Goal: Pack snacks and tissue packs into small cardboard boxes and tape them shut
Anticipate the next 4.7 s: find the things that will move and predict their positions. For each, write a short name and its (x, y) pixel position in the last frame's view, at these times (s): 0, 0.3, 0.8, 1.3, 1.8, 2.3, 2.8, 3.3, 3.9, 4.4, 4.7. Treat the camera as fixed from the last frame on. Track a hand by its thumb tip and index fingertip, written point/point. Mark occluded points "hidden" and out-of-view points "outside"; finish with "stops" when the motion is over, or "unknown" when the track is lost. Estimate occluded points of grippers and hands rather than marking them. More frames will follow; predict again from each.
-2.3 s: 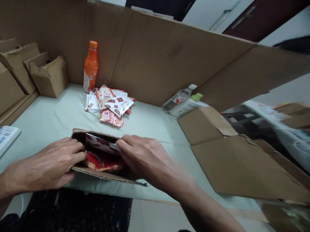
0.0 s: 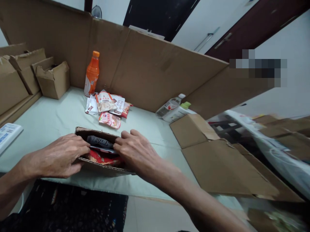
small cardboard box: (104, 155) (104, 152) (104, 151) (103, 150) (107, 147) (180, 131) (189, 124) (181, 125) stops
small cardboard box: (53, 79) (53, 79) (53, 79) (53, 79) (53, 79) (53, 79) (53, 79) (53, 79) (60, 98) (95, 143) (93, 147)
left hand: (79, 161)/(89, 158) (72, 151)/(84, 139) (79, 150)/(87, 131) (78, 146)/(86, 135) (85, 139)/(93, 134) (128, 151)/(134, 143) (106, 153)/(111, 147) (60, 98)/(57, 91) (54, 92)/(52, 96) (66, 150)/(76, 153) (67, 154)/(78, 153)
right hand: (116, 149)/(119, 154) (141, 163)/(137, 140) (126, 172)/(126, 149) (121, 175)/(117, 145) (123, 169)/(117, 144) (187, 137)/(190, 130) (185, 129)/(193, 126) (121, 154)/(120, 146) (120, 151)/(120, 145) (125, 140)/(115, 134) (127, 130)/(121, 130)

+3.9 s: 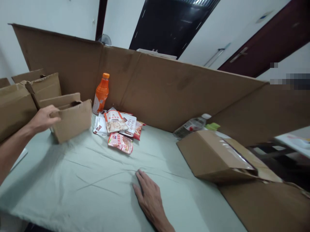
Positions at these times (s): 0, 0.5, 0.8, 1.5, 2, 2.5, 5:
small cardboard box: (69, 119) (105, 179) (102, 182) (105, 185) (104, 179) (102, 179) (108, 190)
large red snack bag: (139, 130) (139, 130) (139, 130) (146, 128) (173, 195) (284, 138) (105, 196)
left hand: (63, 114)/(62, 117) (68, 194)/(80, 199) (69, 197)/(82, 200) (71, 189)/(81, 193) (73, 193)/(84, 197) (69, 196)/(83, 199) (71, 212)/(92, 208)
right hand: (135, 185)/(134, 174) (142, 176)/(129, 164) (143, 161)/(136, 157) (146, 129)/(147, 128) (180, 199)/(183, 200) (211, 173)/(199, 173) unknown

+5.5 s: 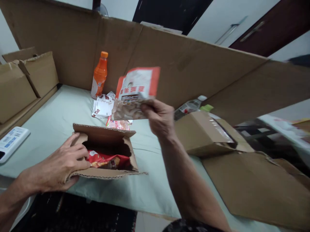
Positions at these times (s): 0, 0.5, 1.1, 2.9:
small cardboard box: (104, 153) (101, 164) (98, 160) (151, 164)
orange and white snack packets: (137, 93) (99, 145) (90, 148) hidden
left hand: (77, 171)/(90, 172) (75, 172)/(103, 164) (68, 168)/(79, 170) (98, 156)/(112, 144)
right hand: (138, 106)/(135, 106) (134, 142)/(120, 150) (107, 154)/(102, 154) (145, 177)/(137, 153)

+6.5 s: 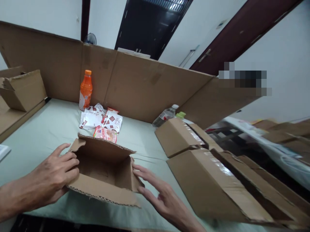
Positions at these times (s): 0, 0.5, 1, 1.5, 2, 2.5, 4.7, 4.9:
small cardboard box: (104, 171) (111, 166) (110, 171) (106, 170) (106, 170) (106, 173) (98, 181) (100, 173)
white Super Meal pouch: (113, 121) (114, 120) (173, 109) (92, 174) (105, 178) (105, 178) hidden hidden
pink snack packet: (106, 135) (106, 135) (106, 135) (106, 135) (106, 135) (114, 134) (92, 174) (92, 174)
small red snack packet: (112, 111) (112, 111) (112, 111) (112, 111) (112, 111) (112, 111) (94, 155) (94, 158)
left hand: (69, 178)/(76, 178) (72, 186)/(82, 178) (70, 177)/(82, 173) (72, 182)/(84, 172) (75, 183)/(85, 187) (76, 183)/(82, 187) (77, 178)/(83, 185) (73, 183)/(81, 186)
right hand: (144, 185)/(135, 174) (117, 118)/(118, 117) (164, 120)/(165, 119) (113, 175)/(104, 180) (119, 128)/(117, 130) (113, 131)/(116, 131) (117, 165)/(116, 179) (110, 164)/(106, 167)

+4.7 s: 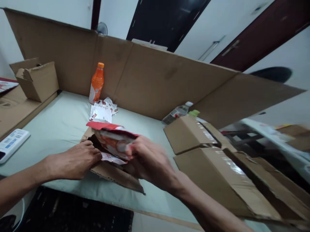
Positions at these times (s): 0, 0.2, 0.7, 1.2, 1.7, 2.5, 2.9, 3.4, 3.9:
small cardboard box: (111, 164) (112, 158) (113, 149) (120, 148) (116, 145) (177, 126) (182, 125) (171, 127) (171, 127)
small cardboard box: (39, 81) (39, 81) (39, 81) (39, 81) (39, 81) (39, 81) (39, 81) (39, 81) (45, 86)
small red snack packet: (114, 139) (107, 145) (111, 148) hidden hidden hidden hidden hidden hidden
left hand: (92, 160)/(97, 167) (88, 165)/(95, 168) (81, 151)/(91, 138) (93, 143)/(94, 127) (88, 150)/(99, 136) (166, 131)/(165, 125) (165, 145)/(166, 141) (80, 112)/(79, 106) (49, 85)/(46, 82)
right hand: (132, 151)/(131, 161) (121, 152)/(116, 155) (145, 150)/(138, 149) (146, 154)/(134, 147) (125, 175)/(120, 150) (177, 133)/(177, 131) (178, 135)/(189, 130) (108, 166)/(105, 154) (104, 165)/(101, 153)

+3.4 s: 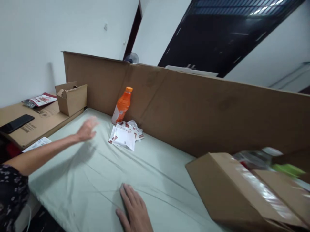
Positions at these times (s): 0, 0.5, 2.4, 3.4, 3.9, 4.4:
small cardboard box: (73, 99) (76, 101) (122, 186) (126, 191) hidden hidden
white Super Meal pouch: (123, 137) (123, 137) (265, 159) (117, 192) stops
white Super Meal pouch: (128, 128) (128, 128) (128, 128) (128, 128) (126, 131) (175, 127)
left hand: (101, 130)/(101, 123) (80, 101)/(78, 98) (86, 179)/(88, 182) (90, 193)/(95, 195) unknown
right hand: (122, 206)/(121, 188) (117, 203)/(116, 185) (226, 179)/(236, 182) (148, 147)/(141, 150) (132, 128)/(134, 126) (180, 148)/(186, 150)

